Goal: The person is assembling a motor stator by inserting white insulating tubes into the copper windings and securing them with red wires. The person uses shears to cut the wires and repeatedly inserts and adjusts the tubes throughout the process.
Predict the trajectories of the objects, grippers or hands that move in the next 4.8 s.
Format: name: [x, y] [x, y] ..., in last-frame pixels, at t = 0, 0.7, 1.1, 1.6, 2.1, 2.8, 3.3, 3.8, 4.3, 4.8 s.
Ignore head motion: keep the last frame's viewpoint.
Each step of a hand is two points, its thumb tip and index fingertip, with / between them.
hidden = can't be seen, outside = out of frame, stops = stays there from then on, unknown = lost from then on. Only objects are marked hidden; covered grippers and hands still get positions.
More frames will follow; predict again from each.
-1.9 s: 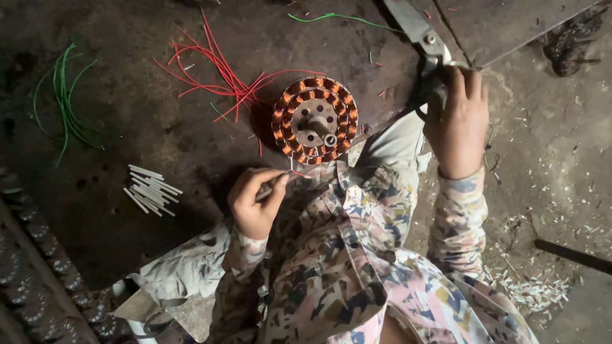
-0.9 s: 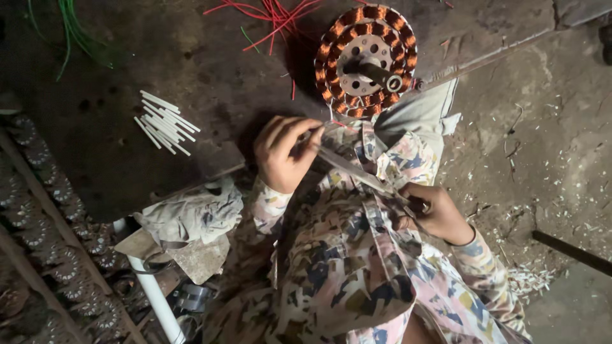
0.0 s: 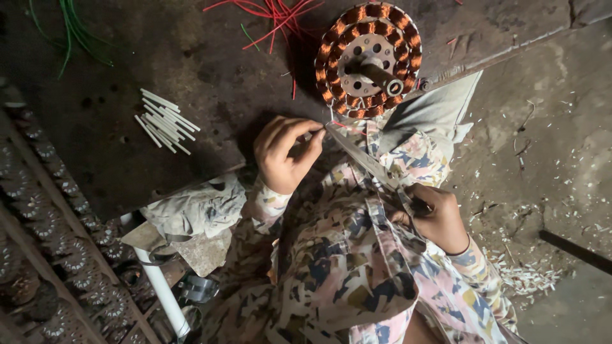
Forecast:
large metal shears: [390, 183] [390, 186] [395, 184] [392, 179] [388, 179] [480, 151] [545, 27] [519, 24] stops
left hand: [321, 130]/[315, 124] [322, 131]/[316, 126] [322, 133]/[315, 124] [320, 132]/[314, 129] [321, 135]/[313, 129] [325, 123]/[322, 109] [323, 122]/[321, 114] [322, 125]/[320, 117] [322, 125]/[323, 118] [324, 119]/[335, 108]
right hand: [390, 218]/[406, 197] [389, 220]/[403, 204] [397, 216]/[410, 198] [392, 215]/[408, 192] [390, 215]/[403, 192] [447, 192]/[449, 172] [511, 68]/[526, 93] [460, 81]/[503, 61] [334, 153]/[341, 146] [380, 144]/[384, 131]

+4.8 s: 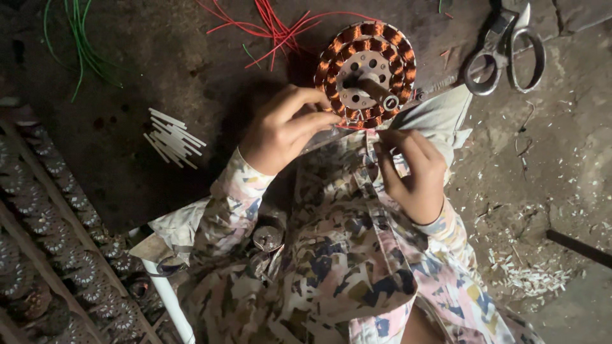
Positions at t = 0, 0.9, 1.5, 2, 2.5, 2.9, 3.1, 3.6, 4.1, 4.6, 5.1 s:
red lead wire: [348, 127] [354, 129] [353, 128] [352, 127] [363, 137] [368, 137] [370, 140] [386, 152] [386, 178] [380, 145] [370, 144]
white insulating tube: hidden hidden hidden hidden [352, 131] [354, 128] [357, 132] [364, 139] [359, 145] [355, 145] [360, 142]
left hand: [326, 126]/[336, 115] [332, 129]/[340, 117] [333, 127]/[339, 117] [335, 128]/[339, 118] [321, 117]/[328, 93] [327, 115]/[326, 76] [328, 117]/[326, 91] [329, 120]/[328, 104] [349, 130]/[354, 113] [348, 119]/[352, 105] [351, 112]/[356, 101]
right hand: [382, 148]/[385, 135] [379, 140]/[373, 126] [362, 147]/[366, 132] [362, 146]/[361, 130] [365, 147]/[368, 136] [372, 149]/[374, 135] [370, 145]/[377, 137] [380, 169]/[396, 146] [405, 211]/[394, 206] [389, 173]/[406, 159] [376, 167]/[390, 161]

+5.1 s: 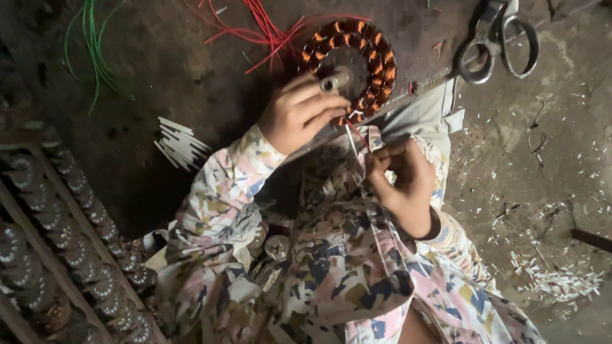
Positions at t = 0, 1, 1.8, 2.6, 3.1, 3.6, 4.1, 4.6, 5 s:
red lead wire: [361, 141] [360, 133] [347, 158] [358, 146] [333, 122] [312, 113] [328, 116] [352, 96] [379, 92]
white insulating tube: [351, 140] [357, 136] [342, 143] [346, 132] [337, 133] [328, 134] [320, 135] [320, 122] [308, 102]
left hand: [340, 112]/[344, 100] [334, 112]/[350, 98] [329, 106]/[339, 94] [323, 98]/[323, 98] [322, 95]/[320, 105] [291, 94]/[283, 80] [316, 121]/[312, 110] [315, 123]/[307, 110] [307, 111]/[300, 106]
right hand: [371, 164]/[383, 156] [361, 149]/[377, 146] [355, 140]/[371, 134] [393, 64]/[398, 57] [347, 99]/[353, 85] [338, 102]/[338, 89] [361, 95]/[364, 77] [379, 90]/[383, 83] [404, 72]/[407, 65]

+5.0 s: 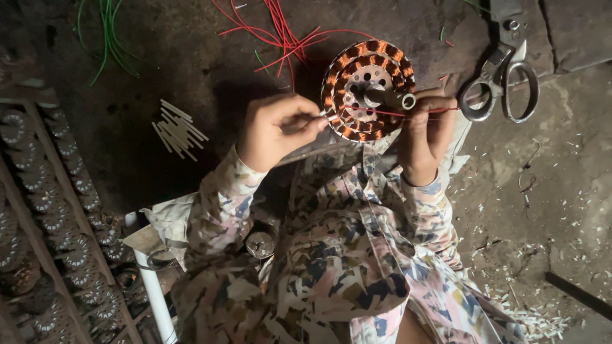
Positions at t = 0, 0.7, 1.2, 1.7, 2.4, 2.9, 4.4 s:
copper-wound motor stator: [368, 91] [367, 89] [367, 89] [368, 88] [365, 88] [366, 88] [337, 70]
red lead wire: [392, 114] [394, 112] [398, 114] [401, 114] [406, 117] [408, 118] [425, 115]
white insulating tube: [323, 114] [327, 106] [333, 104] [337, 102] [337, 98] [344, 98] [328, 71]
left hand: [321, 122]/[315, 116] [328, 113]/[311, 109] [331, 109]/[316, 106] [335, 106]/[324, 105] [329, 102]/[312, 106] [343, 108]/[308, 100] [321, 85]/[317, 74]
right hand: [418, 100]/[421, 94] [430, 99]/[429, 94] [427, 102]/[425, 98] [430, 101]/[429, 98] [426, 104]/[427, 100] [436, 99]/[433, 98] [474, 114]/[476, 113]

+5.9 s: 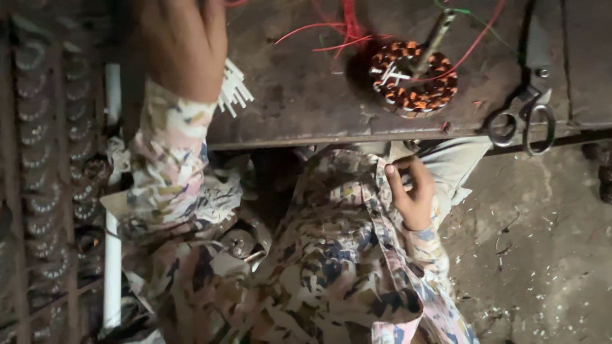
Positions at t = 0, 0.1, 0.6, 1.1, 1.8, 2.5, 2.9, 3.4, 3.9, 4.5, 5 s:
red lead wire: [235, 3] [240, 24] hidden hidden [414, 224] [451, 240] hidden hidden hidden hidden hidden
white insulating tube: hidden hidden hidden [200, 82] [208, 73] [244, 99] [338, 103] [320, 89] [318, 79] [303, 72] [299, 69]
left hand: [209, 1]/outside [225, 39]/[204, 20] [215, 90]/[194, 66] [207, 87]/[190, 65] [212, 89]/[207, 73] [267, 101]/[250, 93] [347, 108]/[341, 96] [330, 97]/[321, 89] [333, 89]/[322, 79] [331, 75]/[320, 71] [315, 71]/[308, 68]
right hand: [389, 165]/[394, 167] [377, 170]/[388, 164] [314, 205]/[309, 203] [346, 309]/[367, 292] [408, 301]/[452, 329] [453, 304]/outside outside outside outside outside outside

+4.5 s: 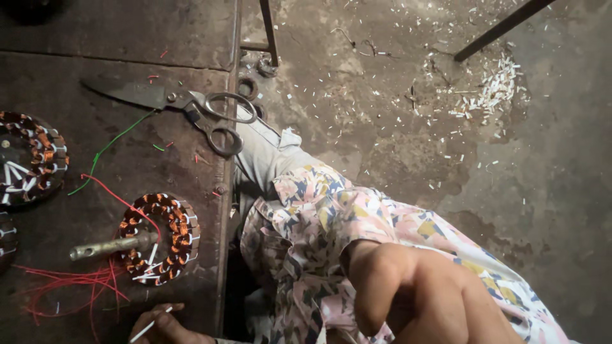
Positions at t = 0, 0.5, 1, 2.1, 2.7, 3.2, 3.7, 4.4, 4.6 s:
red lead wire: hidden hidden outside hidden [283, 120] [237, 224] [242, 225] stops
white insulating tube: [146, 328] [147, 322] [146, 334] [122, 328] [156, 293] [164, 247] [165, 259] [170, 256] [170, 257]
left hand: [150, 298]/[149, 299] [148, 307]/[148, 305] [147, 322]/[147, 317] [126, 313]/[119, 310] [165, 280]/[154, 281] [175, 245]/[160, 239] [172, 261]/[160, 249] [178, 259]/[168, 249] [179, 259]/[167, 249]
right hand: [428, 267]/[418, 271] [436, 229]/[422, 262] outside [525, 271]/[511, 292] [312, 130]/[308, 131] [260, 222]/[261, 215] [264, 223]/[268, 216] stops

